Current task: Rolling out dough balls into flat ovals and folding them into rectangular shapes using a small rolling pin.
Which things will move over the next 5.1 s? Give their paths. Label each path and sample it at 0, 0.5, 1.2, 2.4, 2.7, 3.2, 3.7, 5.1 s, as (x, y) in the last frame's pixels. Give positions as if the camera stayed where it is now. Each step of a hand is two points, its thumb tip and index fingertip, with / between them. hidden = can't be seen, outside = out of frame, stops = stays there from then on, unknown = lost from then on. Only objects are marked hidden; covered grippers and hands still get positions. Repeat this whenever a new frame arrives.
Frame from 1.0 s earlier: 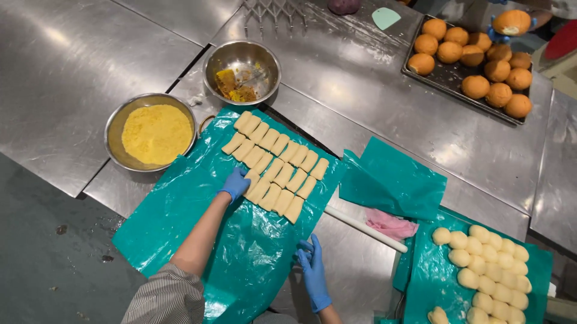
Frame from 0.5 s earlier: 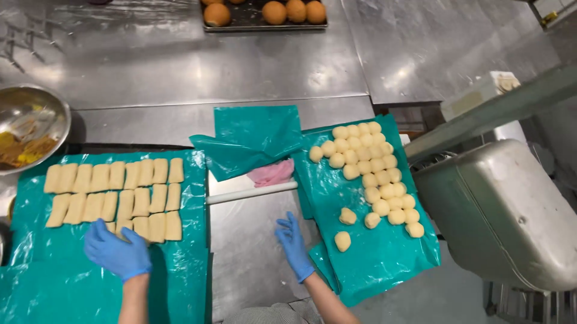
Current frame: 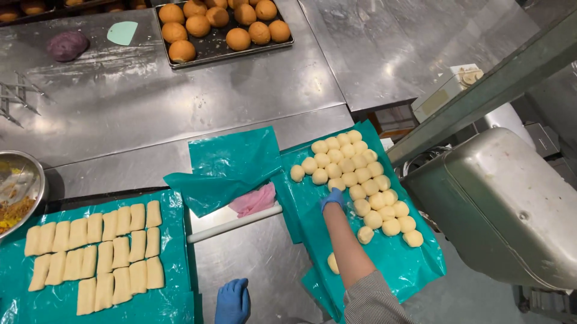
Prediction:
white rolling pin: (235, 224) (235, 224) (235, 224) (218, 169) (242, 298) (243, 292) (230, 263) (249, 323)
pale dough portion: (336, 184) (336, 194) (246, 299) (250, 308) (250, 310) (243, 292) (241, 290) (246, 290)
left hand: (247, 289)/(245, 279) (247, 292)/(245, 283) (243, 295)/(238, 285) (264, 298)/(256, 280) (233, 311)/(226, 292) (228, 295)/(211, 276) (210, 239)/(195, 222) outside
right hand: (339, 181)/(338, 182) (334, 191)/(339, 195) (251, 306)/(250, 286) (236, 208)/(237, 197) (268, 299)/(262, 285) (257, 286)/(257, 262) (246, 264)/(243, 255) (271, 323)/(267, 311)

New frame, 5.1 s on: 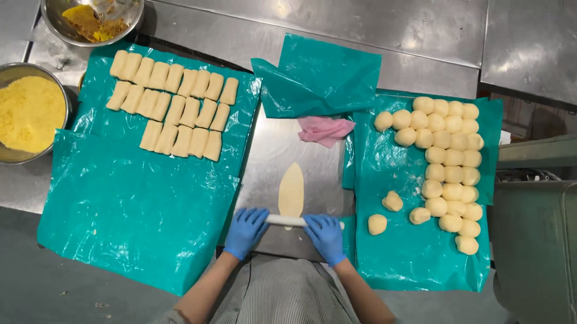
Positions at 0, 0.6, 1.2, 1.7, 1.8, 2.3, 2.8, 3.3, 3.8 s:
white rolling pin: (288, 221) (288, 167) (292, 179) (293, 211) (292, 222) (337, 196) (349, 199) stops
pale dough portion: (291, 194) (292, 200) (290, 195) (294, 191) (294, 194) (299, 203) (301, 205) (301, 210) (297, 210)
left hand: (267, 227)/(266, 212) (277, 146)/(271, 125) (277, 150)/(272, 132) (277, 208)/(266, 185) (276, 224)/(267, 201) (300, 182)/(299, 164) (304, 190)/(302, 173) (299, 206)/(299, 189) (293, 244)/(291, 204)
right hand: (305, 230)/(305, 219) (303, 161)/(305, 143) (314, 158)/(313, 148) (305, 217)/(316, 196) (307, 226)/(313, 209) (331, 223)/(334, 221) (326, 206)/(330, 189) (309, 201)/(307, 185) (299, 235)/(305, 204)

